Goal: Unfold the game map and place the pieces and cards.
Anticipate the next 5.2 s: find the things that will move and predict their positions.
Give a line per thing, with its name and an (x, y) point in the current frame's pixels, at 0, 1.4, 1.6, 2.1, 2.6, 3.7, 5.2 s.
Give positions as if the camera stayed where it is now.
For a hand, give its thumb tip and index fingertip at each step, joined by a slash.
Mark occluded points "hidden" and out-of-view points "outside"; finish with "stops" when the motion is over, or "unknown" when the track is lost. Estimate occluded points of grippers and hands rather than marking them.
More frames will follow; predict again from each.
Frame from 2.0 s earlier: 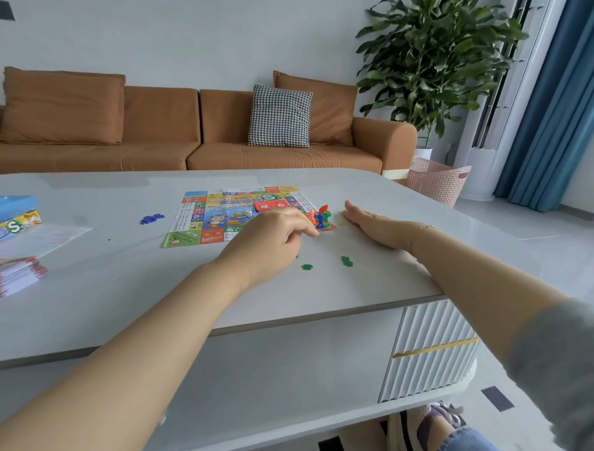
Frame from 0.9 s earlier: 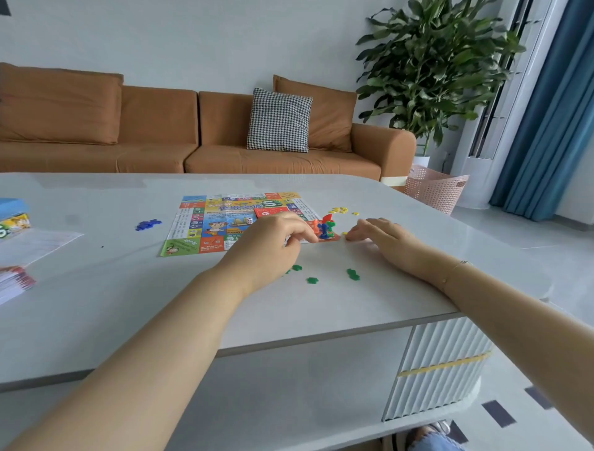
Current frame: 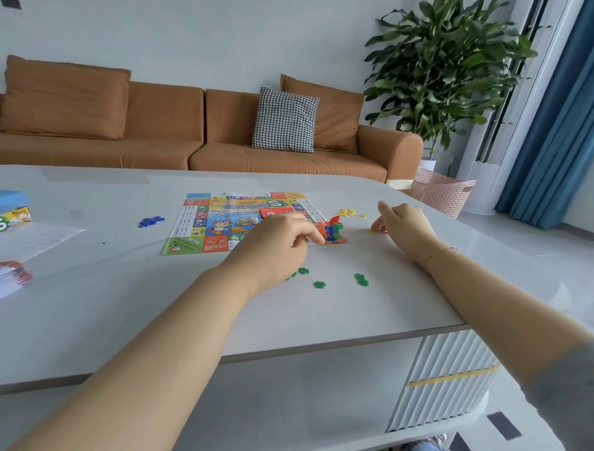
green game tokens: (321, 279) (321, 279) (321, 279) (321, 279) (321, 279) (316, 281) (326, 305)
left hand: (298, 235)/(325, 243) (299, 232)/(325, 240) (296, 232)/(325, 239) (296, 233)/(323, 238) (324, 274)/(313, 280) (314, 404)/(367, 432) (320, 369)/(360, 362)
right hand: (385, 200)/(372, 228) (366, 190)/(353, 208) (351, 203)/(346, 223) (361, 192)/(352, 206) (375, 234)/(355, 254) (307, 228)/(276, 268) (366, 264)/(328, 303)

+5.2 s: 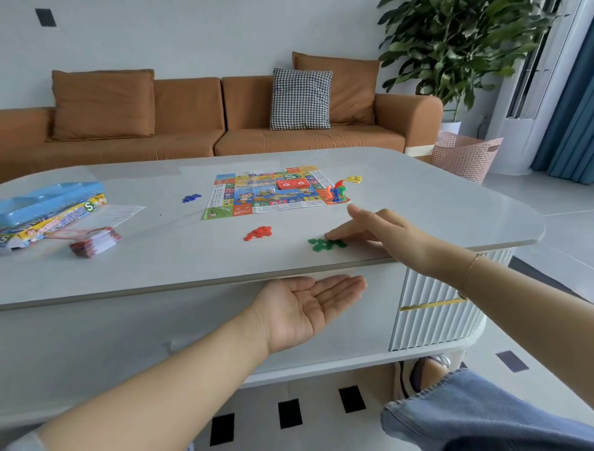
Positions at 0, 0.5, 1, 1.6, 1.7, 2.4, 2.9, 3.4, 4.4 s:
green game tokens: (327, 245) (325, 288) (313, 301) (313, 301) (313, 302) hidden hidden hidden hidden
left hand: (322, 287)/(354, 284) (324, 283)/(354, 281) (323, 288)/(356, 283) (321, 287)/(353, 285) (324, 286)/(352, 284) (308, 287)/(283, 289) (260, 257)/(226, 268) (226, 173)/(199, 179) (275, 155)/(268, 161)
right hand: (348, 206)/(326, 240) (357, 215)/(330, 268) (326, 198)/(307, 228) (329, 233)/(306, 265) (329, 233)/(306, 267) (365, 169)/(329, 211) (323, 200)/(311, 213) (283, 136)/(280, 146) (308, 145)/(302, 148)

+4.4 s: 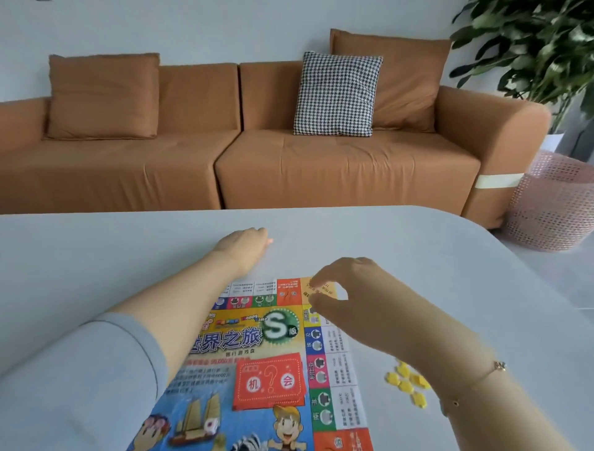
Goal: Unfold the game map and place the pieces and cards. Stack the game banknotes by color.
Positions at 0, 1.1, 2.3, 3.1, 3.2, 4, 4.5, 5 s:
left hand: (268, 235)/(256, 242) (250, 217)/(251, 225) outside outside outside outside outside outside
right hand: (312, 286)/(304, 277) (296, 290)/(289, 286) unknown

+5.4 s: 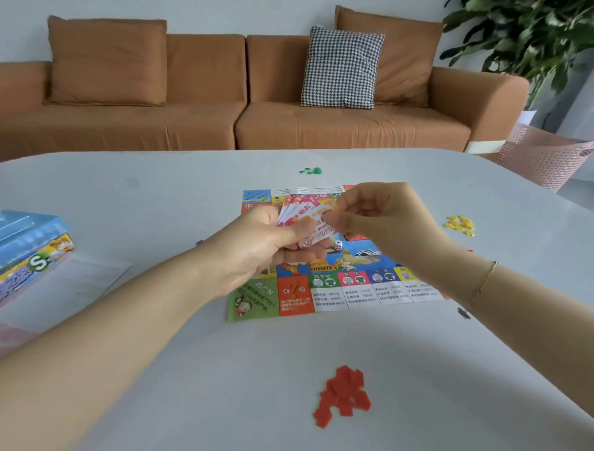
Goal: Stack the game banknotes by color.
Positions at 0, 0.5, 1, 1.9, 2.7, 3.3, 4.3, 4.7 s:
stack of game cards: (303, 221) (326, 233) (354, 259) (443, 62) (431, 115) (403, 154) (385, 123) (367, 128)
orange-edged game cards: hidden (364, 242) (429, 400) (431, 385) stops
pink and red game cards: hidden hidden hidden hidden (469, 126) (433, 194) stops
brown-edged game cards: hidden hidden hidden hidden hidden hidden (403, 114) (389, 127)
left hand: (317, 222)/(318, 223) (338, 239)/(347, 244) (377, 266)/(381, 269) (446, 58)/(464, 71) (446, 113)/(442, 120) (409, 151)/(414, 160) (394, 120)/(396, 129) (383, 125)/(379, 135)
right hand: (326, 218)/(333, 219) (383, 238)/(380, 224) (447, 380)/(441, 373) (464, 63)/(460, 66) (473, 127)/(480, 120) (438, 187)/(447, 191) (403, 119)/(409, 119) (389, 131)/(389, 131)

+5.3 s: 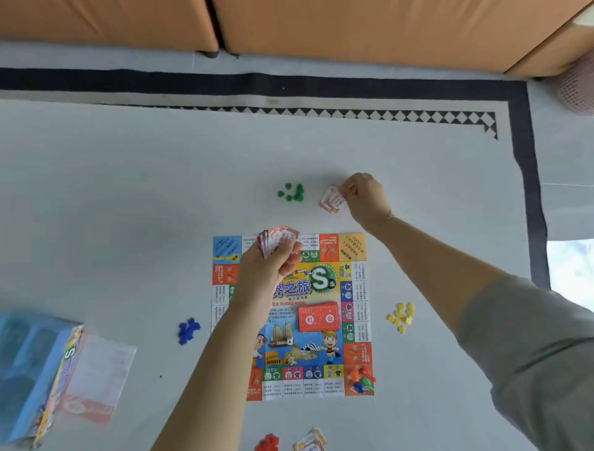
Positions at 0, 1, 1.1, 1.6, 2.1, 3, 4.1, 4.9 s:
stack of game cards: (278, 241) (243, 323) (228, 329) (140, 346) (103, 339) (198, 392) outside (363, 322)
red-brown-edged game cards: hidden hidden hidden (176, 339) (175, 278) (177, 273) stops
red-edged game cards: hidden hidden hidden hidden hidden (217, 386) outside outside
left hand: (292, 241)/(294, 242) (248, 322)/(261, 320) (237, 332)/(248, 324) (163, 345)/(164, 334) (118, 335)/(122, 329) (225, 400)/(231, 374) outside (376, 331)/(382, 336)
right hand: (342, 184)/(344, 189) (260, 314)/(264, 314) (250, 323)/(253, 321) (181, 334)/(186, 331) (176, 265)/(184, 270) (227, 387)/(227, 388) (321, 445)/(331, 441) (433, 286)/(433, 288)

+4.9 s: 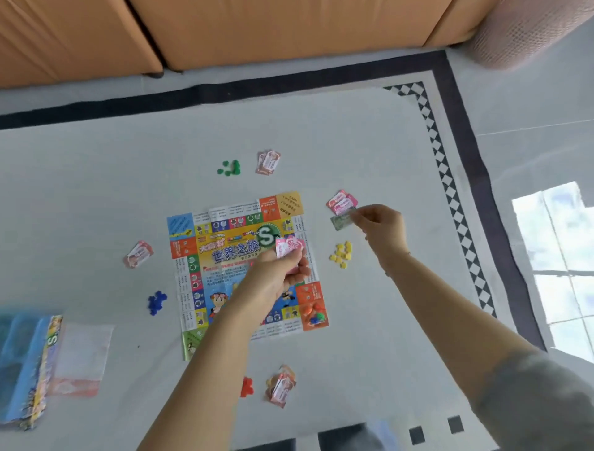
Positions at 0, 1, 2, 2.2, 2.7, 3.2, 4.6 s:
stack of game cards: (289, 246) (310, 224) (313, 228) (312, 243) (351, 240) (338, 246) (271, 215)
pink-edged game cards: hidden (316, 217) (335, 227) (337, 234) (391, 214) (356, 202) (261, 150)
left hand: (300, 251)/(306, 255) (324, 226)/(330, 228) (327, 228)/(333, 231) (325, 245)/(330, 242) (364, 233)/(373, 235) (349, 236)/(354, 239) (278, 202)/(278, 197)
right hand: (352, 214)/(353, 217) (320, 219)/(320, 218) (340, 225)/(341, 226) (342, 229)/(343, 229) (387, 208)/(387, 207) (351, 194)/(356, 195) (273, 203)/(268, 204)

